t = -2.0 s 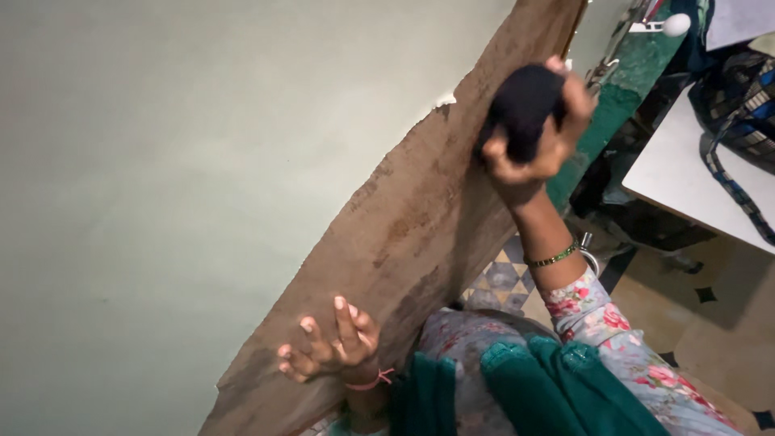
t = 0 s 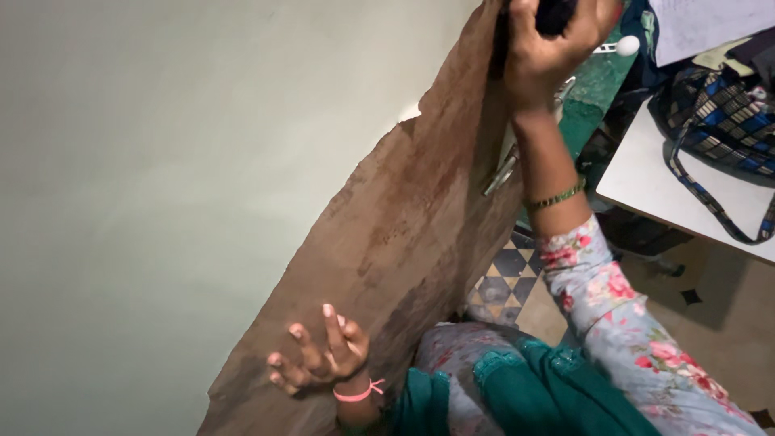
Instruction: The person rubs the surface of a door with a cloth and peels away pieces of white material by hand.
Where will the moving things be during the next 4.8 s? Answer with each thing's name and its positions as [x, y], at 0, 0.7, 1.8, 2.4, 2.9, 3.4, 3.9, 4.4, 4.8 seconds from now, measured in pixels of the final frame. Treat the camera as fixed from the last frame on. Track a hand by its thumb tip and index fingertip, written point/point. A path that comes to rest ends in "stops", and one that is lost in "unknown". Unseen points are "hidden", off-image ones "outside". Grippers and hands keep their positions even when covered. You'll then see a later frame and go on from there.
dark navy cloth: [547, 17] [331, 292] [408, 281] [518, 36] [485, 167] [450, 245] [472, 171] [416, 282] [474, 152]
left hand: [339, 320]/[325, 303] [337, 313]/[315, 314] [334, 305]/[323, 295] [329, 312]/[319, 301] [332, 313]/[320, 300] stops
right hand: [511, 5]/outside [327, 298]/[328, 288] [407, 287]/[404, 297] [493, 43]/[537, 9] [473, 170]/[492, 159] [439, 244]/[463, 226] [463, 176]/[494, 153] [416, 288]/[421, 273] [464, 179]/[481, 154]

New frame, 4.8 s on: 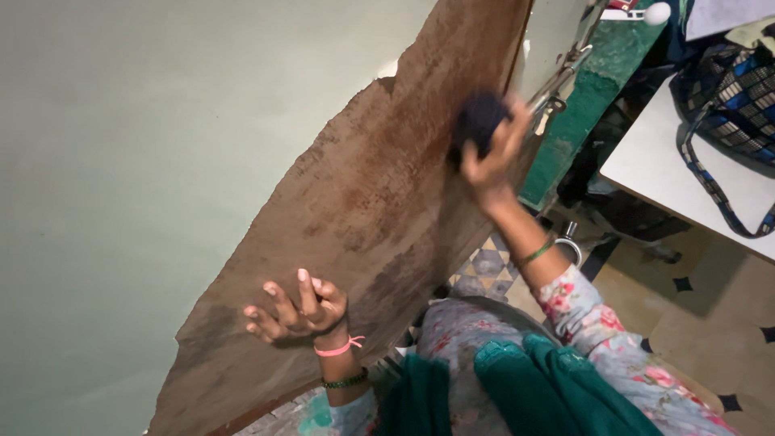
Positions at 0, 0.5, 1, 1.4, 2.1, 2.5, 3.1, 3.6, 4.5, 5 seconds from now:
dark navy cloth: [478, 121] [395, 244] [465, 112] [370, 242] [458, 74] [419, 111] [356, 149] [338, 165] [275, 176] [287, 306]
left hand: [313, 281]/[301, 270] [308, 282]/[298, 271] [309, 279]/[297, 269] [306, 278]/[294, 263] [311, 274]/[292, 256] [269, 301]/[256, 272] [246, 300]/[236, 282] [264, 304]/[244, 280] [190, 347]/[149, 343] [177, 335]/[141, 328]
right hand: [464, 150]/[485, 124] [396, 247]/[398, 246] [439, 133]/[467, 114] [381, 248]/[377, 250] [439, 77]/[493, 52] [413, 130]/[447, 104] [362, 167]/[382, 144] [353, 164]/[388, 137] [280, 197]/[284, 181] [290, 293]/[272, 273]

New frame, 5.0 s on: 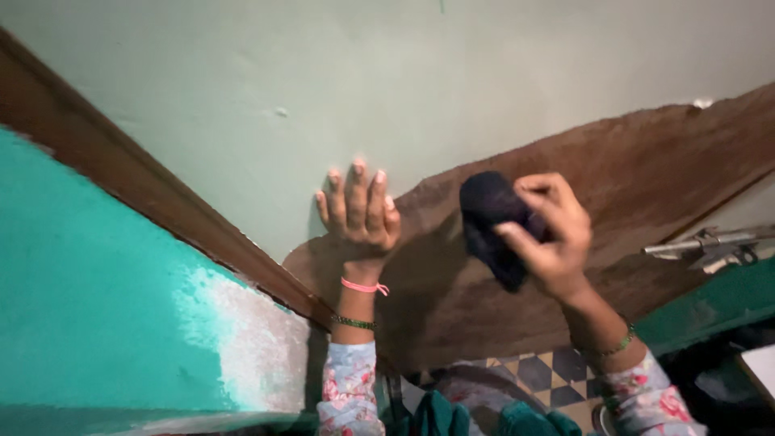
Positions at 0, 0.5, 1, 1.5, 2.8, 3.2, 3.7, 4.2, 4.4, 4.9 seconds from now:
dark navy cloth: [499, 225] [512, 267] [485, 277] [531, 293] [527, 297] [553, 283] [520, 298] [552, 289] [559, 318] [548, 300]
left hand: [384, 197]/[379, 172] [494, 276]/[473, 227] [464, 256]/[464, 227] [513, 310]/[493, 254] [505, 297]/[509, 275] [520, 340]/[499, 253] [525, 281]/[506, 219] [536, 317]/[511, 261] [538, 349]/[520, 272] [528, 305]/[521, 257]
right hand: [507, 219]/[513, 194] [529, 255]/[525, 233] [494, 308]/[507, 244] [565, 251]/[538, 242] [568, 266]/[560, 234] [596, 224]/[613, 210] [526, 301]/[526, 253] [595, 259]/[572, 243] [621, 256]/[575, 242] [604, 317]/[580, 264]

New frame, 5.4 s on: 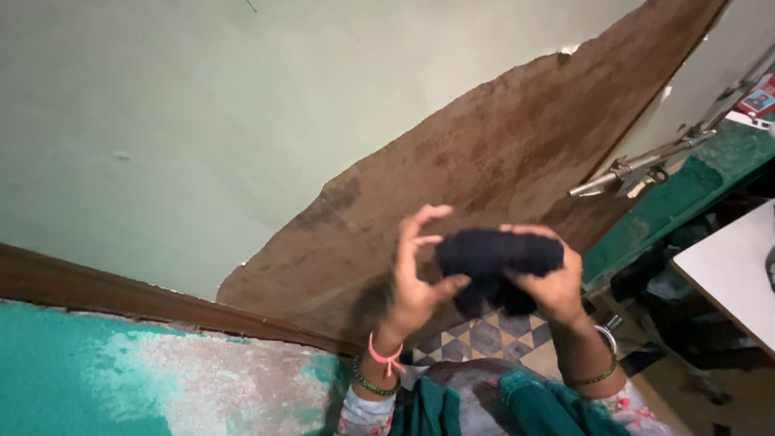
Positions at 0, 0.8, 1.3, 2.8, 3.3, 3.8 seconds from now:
dark navy cloth: [496, 262] [516, 376] outside hidden hidden outside
left hand: [465, 285]/[429, 215] [450, 333]/[469, 329] outside outside outside outside
right hand: [503, 271]/[509, 231] [562, 369]/[528, 317] [348, 96]/outside unknown

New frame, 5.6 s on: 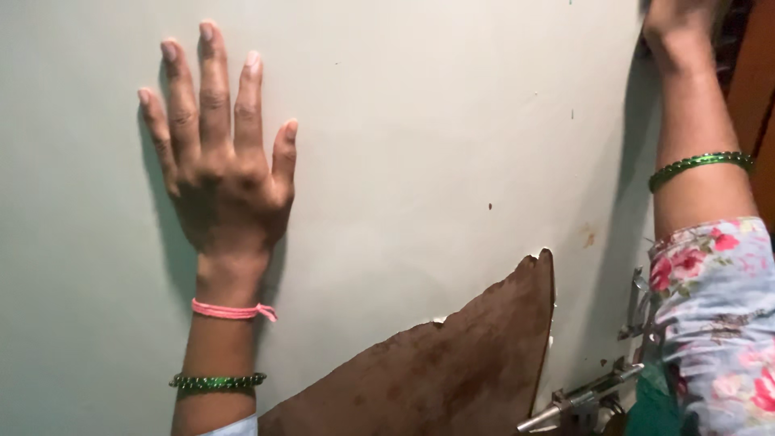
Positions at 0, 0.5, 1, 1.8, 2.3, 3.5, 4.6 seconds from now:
dark navy cloth: hidden outside outside [463, 42] [548, 58] [556, 154] [463, 398]
left hand: [290, 119]/[254, 64] [244, 88]/[210, 71] outside outside [287, 145]/[287, 90] [233, 194]/[216, 135] [289, 360]/[292, 316]

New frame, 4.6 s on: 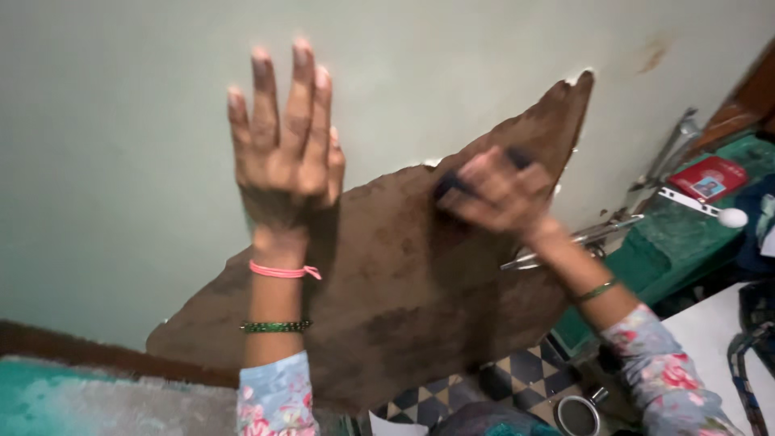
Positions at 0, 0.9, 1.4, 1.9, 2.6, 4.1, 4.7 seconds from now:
dark navy cloth: [482, 184] [424, 281] [380, 295] [437, 211] [432, 244] [398, 224] [328, 297]
left hand: [314, 127]/[314, 68] [355, 273]/[357, 243] [318, 300]/[312, 268] [338, 305]/[343, 281] [343, 304]/[347, 284] [307, 339]/[300, 306] [300, 346]/[284, 311]
right hand: [460, 191]/[449, 187] [404, 307]/[403, 277] [355, 337]/[366, 293] [421, 243]/[452, 194] [427, 261]/[458, 224] [371, 256]/[386, 221] [312, 320]/[296, 310]

